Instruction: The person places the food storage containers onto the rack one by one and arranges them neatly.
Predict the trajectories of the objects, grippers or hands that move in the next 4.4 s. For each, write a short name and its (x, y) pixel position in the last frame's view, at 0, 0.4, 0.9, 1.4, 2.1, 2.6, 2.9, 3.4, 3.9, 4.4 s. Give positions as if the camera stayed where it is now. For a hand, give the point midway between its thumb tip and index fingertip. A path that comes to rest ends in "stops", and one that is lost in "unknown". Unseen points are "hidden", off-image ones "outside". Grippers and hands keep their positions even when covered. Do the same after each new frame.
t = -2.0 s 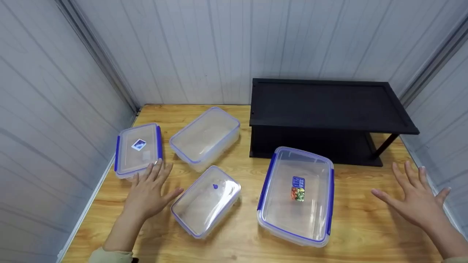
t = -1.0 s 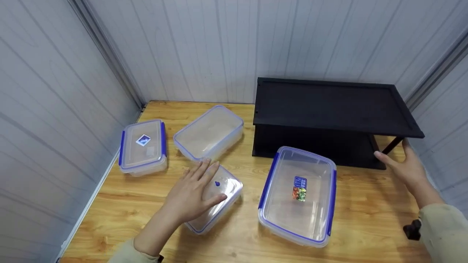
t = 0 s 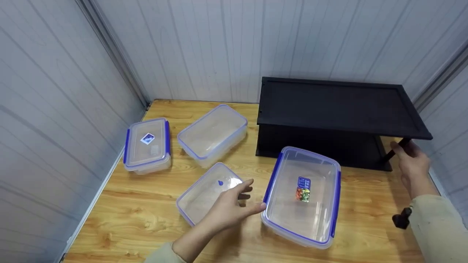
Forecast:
large clear container with blue clips and fruit label: (302, 197) (302, 197) (302, 196) (305, 199) (306, 200) (309, 200) (312, 198) (313, 197) (309, 195) (306, 194)
left hand: (257, 191) (264, 196) (267, 198) (270, 203) (273, 204) (277, 206) (282, 204) (284, 203) (279, 202) (275, 201)

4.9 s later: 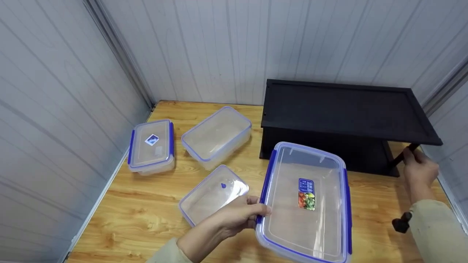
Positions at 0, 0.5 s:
left hand: (269, 209) (263, 202)

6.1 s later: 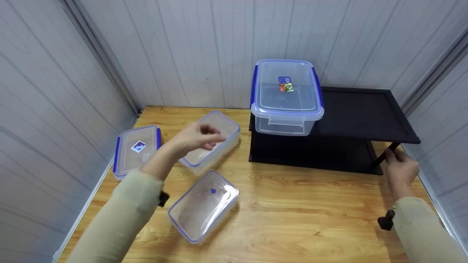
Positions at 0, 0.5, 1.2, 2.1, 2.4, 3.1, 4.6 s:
clear container with blue vent on lid: (204, 207) (204, 207) (204, 207) (204, 207) (204, 207) (213, 209) (275, 192)
left hand: (219, 136) (191, 171) (181, 192) (177, 205) (175, 206) (182, 214) (243, 202)

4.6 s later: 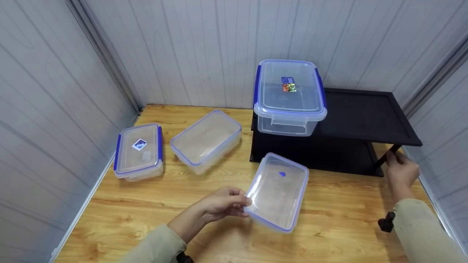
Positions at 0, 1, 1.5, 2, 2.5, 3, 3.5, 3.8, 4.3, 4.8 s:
clear container with blue vent on lid: (276, 192) (353, 172) (373, 146) (376, 129) (370, 124) (367, 117) (365, 114) (366, 112) (366, 107) (366, 108)
left hand: (245, 202) (315, 183) (341, 160) (351, 140) (353, 134) (350, 123) (348, 120) (348, 118) (347, 115) (350, 121)
right hand: (388, 149) (388, 150) (397, 160) unknown

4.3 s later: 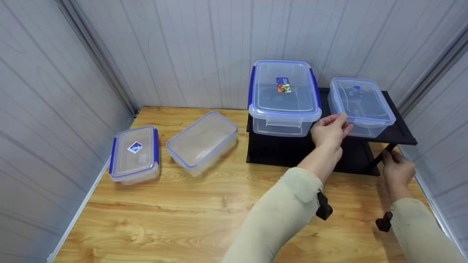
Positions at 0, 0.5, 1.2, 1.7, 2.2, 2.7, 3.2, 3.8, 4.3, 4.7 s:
left hand: (342, 115) (344, 121) (305, 162) (248, 159) (208, 144) (180, 131) (171, 128) (167, 131) (172, 136) (178, 143)

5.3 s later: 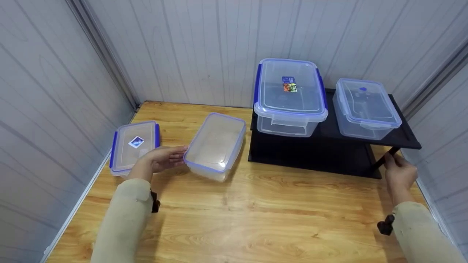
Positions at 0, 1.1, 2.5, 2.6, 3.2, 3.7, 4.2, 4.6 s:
plain clear container with blue rim: (215, 146) (217, 148) (207, 157) (206, 157) (215, 169) (229, 183) (248, 191) (265, 187)
left hand: (185, 148) (187, 160) (179, 175) (178, 177) (184, 193) (198, 205) (216, 212) (233, 207)

